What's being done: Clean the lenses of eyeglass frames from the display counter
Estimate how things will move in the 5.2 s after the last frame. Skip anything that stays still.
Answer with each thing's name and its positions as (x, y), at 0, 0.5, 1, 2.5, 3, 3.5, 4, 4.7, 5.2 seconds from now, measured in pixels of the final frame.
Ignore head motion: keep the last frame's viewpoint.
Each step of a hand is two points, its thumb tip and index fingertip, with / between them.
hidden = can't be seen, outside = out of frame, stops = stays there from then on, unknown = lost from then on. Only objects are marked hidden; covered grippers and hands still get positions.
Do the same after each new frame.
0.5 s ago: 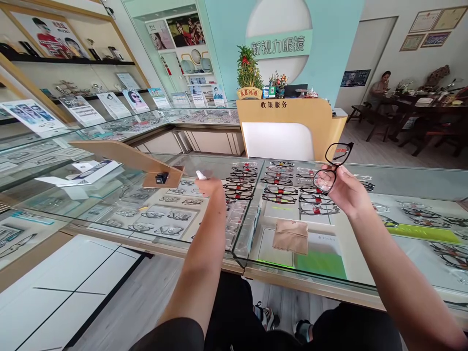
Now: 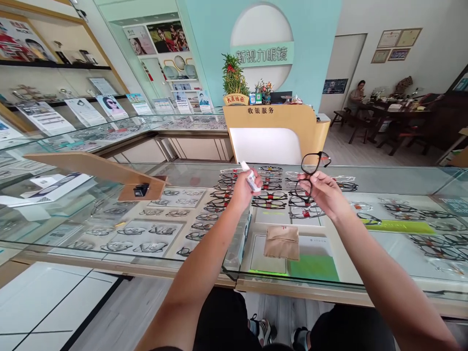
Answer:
black-framed eyeglasses: (308, 176) (295, 187) (286, 195) (301, 182) (306, 176) (306, 177) (306, 176) (300, 188) (302, 182)
beige cleaning cloth: (282, 242) (282, 242) (282, 242) (282, 242) (282, 242) (284, 243) (283, 242) (281, 217) (281, 209)
small white spray bottle: (250, 176) (254, 186) hidden (194, 182) (195, 184) stops
left hand: (253, 168)/(254, 176) (242, 163)/(255, 192) (277, 185)/(269, 201) (204, 184)/(200, 181) (200, 170)/(181, 168) (286, 241)/(285, 237) (284, 232)/(284, 233) (283, 198)/(276, 201) (283, 201)/(281, 198)
right hand: (310, 178)/(312, 182) (295, 187)/(297, 191) (286, 198)/(288, 198) (305, 180)/(306, 184) (309, 178)/(309, 181) (311, 177)/(311, 181) (309, 175)/(312, 181) (306, 188)/(304, 189) (307, 182)/(306, 185)

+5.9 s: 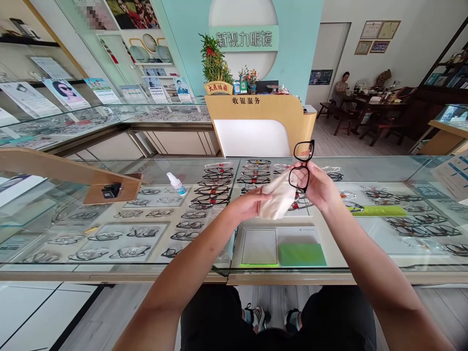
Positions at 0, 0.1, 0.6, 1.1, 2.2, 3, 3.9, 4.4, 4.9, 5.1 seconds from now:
black-framed eyeglasses: (302, 164) (304, 162) (302, 164) (291, 173) (283, 180) stops
beige cleaning cloth: (278, 196) (277, 194) (267, 181) (254, 189) (277, 209) (273, 206) (273, 204) (270, 208) (275, 207) (275, 207)
left hand: (272, 199)/(277, 193) (271, 199)/(280, 190) (260, 181)/(265, 173) (255, 173)/(254, 175) (280, 201)/(270, 193) (283, 194)/(274, 199) (288, 200)/(284, 200) (278, 189)/(278, 193) (286, 199)/(291, 196) (290, 205)/(290, 192)
right hand: (307, 163)/(306, 167) (309, 161)/(308, 165) (306, 163)/(306, 166) (295, 172)/(297, 177) (285, 180)/(285, 184) (285, 180)/(287, 186) (284, 183)/(285, 189) (282, 185)/(282, 193) (286, 180)/(287, 186) (286, 180)/(287, 185)

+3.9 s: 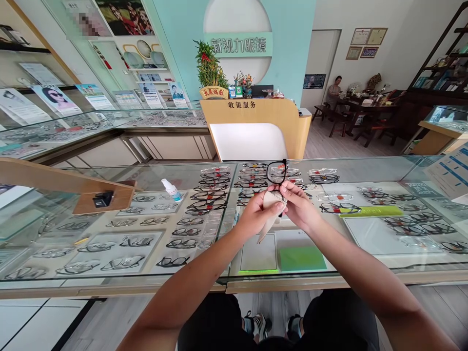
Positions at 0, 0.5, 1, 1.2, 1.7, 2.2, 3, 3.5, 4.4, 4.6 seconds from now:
black-framed eyeglasses: (277, 186) (276, 188) (279, 185) (279, 186) (280, 185) (280, 186) (278, 186) (277, 187) (277, 191) (271, 197)
beige cleaning cloth: (271, 210) (268, 213) (273, 212) (273, 212) (273, 210) (277, 211) (273, 213) (266, 209) (254, 204) (254, 200)
left hand: (285, 204)/(282, 204) (275, 193)/(276, 197) (283, 204)/(288, 200) (288, 210)/(288, 196) (286, 207)/(280, 203) (289, 209)/(287, 199) (274, 194)/(278, 200) (281, 197)/(277, 197) (255, 177)/(256, 184) (253, 177)/(254, 184)
right hand: (281, 187)/(282, 193) (279, 190)/(280, 198) (283, 184)/(284, 190) (283, 184)/(284, 189) (286, 183)/(287, 187) (284, 184)/(285, 189) (281, 187)/(284, 192) (280, 187)/(280, 193) (280, 189)/(283, 194) (272, 196)/(276, 199)

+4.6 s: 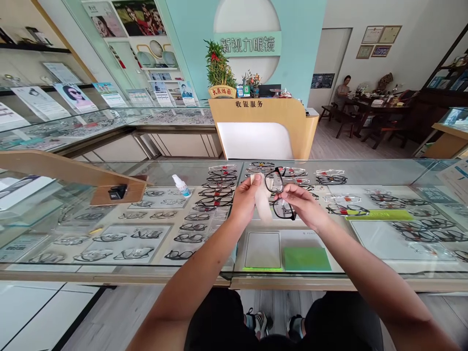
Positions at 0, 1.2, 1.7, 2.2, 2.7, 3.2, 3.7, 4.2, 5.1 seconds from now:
black-framed eyeglasses: (279, 195) (278, 197) (278, 197) (278, 198) (274, 204) (277, 200) (279, 197) (275, 202) (275, 202)
left hand: (262, 175)/(262, 182) (263, 177)/(261, 184) (275, 187)/(270, 183) (279, 193)/(275, 193) (278, 188)/(270, 194) (276, 187)/(271, 186) (277, 191)/(273, 188) (279, 189)/(271, 192) (279, 190)/(272, 192)
right hand: (281, 194)/(284, 197) (279, 197)/(282, 199) (280, 194)/(282, 199) (279, 197)/(280, 202) (274, 203)/(275, 208) (278, 198)/(280, 204) (281, 194)/(281, 200) (275, 202)/(272, 205) (275, 202)/(272, 205)

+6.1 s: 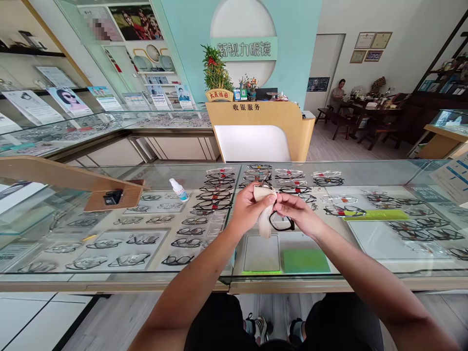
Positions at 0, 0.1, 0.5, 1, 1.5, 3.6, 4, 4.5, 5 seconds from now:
black-framed eyeglasses: (275, 206) (275, 207) (280, 201) (290, 191) (290, 195) (283, 106) (280, 105) (291, 100) (290, 102)
beige cleaning cloth: (265, 208) (266, 209) (268, 199) (257, 216) (268, 242) stops
left hand: (277, 196)/(266, 196) (273, 193)/(266, 198) (263, 184)/(269, 189) (271, 192)/(273, 195) (277, 199)/(271, 181) (269, 128)/(212, 78) (266, 127)/(211, 77) (269, 131)/(228, 74) (268, 130)/(223, 74)
right hand: (275, 206)/(276, 209) (274, 209)/(276, 212) (282, 196)/(284, 203) (294, 187)/(292, 192) (292, 192)/(295, 196) unknown

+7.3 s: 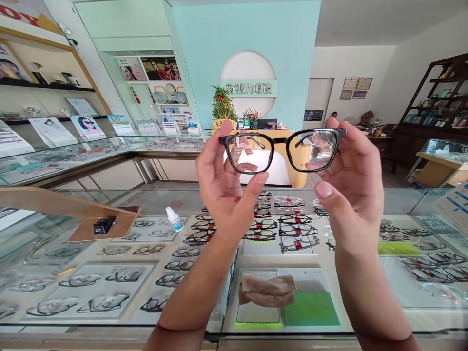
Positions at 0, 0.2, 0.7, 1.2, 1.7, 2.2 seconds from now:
black-framed eyeglasses: (281, 149) (282, 150) (288, 155) (296, 160) stops
left hand: (277, 181)/(222, 128) (280, 181)/(219, 128) (281, 178)/(222, 130) (288, 189)/(241, 140) (291, 188)/(238, 136) (284, 182)/(242, 138)
right hand: (312, 180)/(341, 120) (318, 182)/(349, 118) (323, 178)/(343, 131) (342, 153)/(317, 140) (350, 155)/(325, 131) (356, 156)/(327, 133)

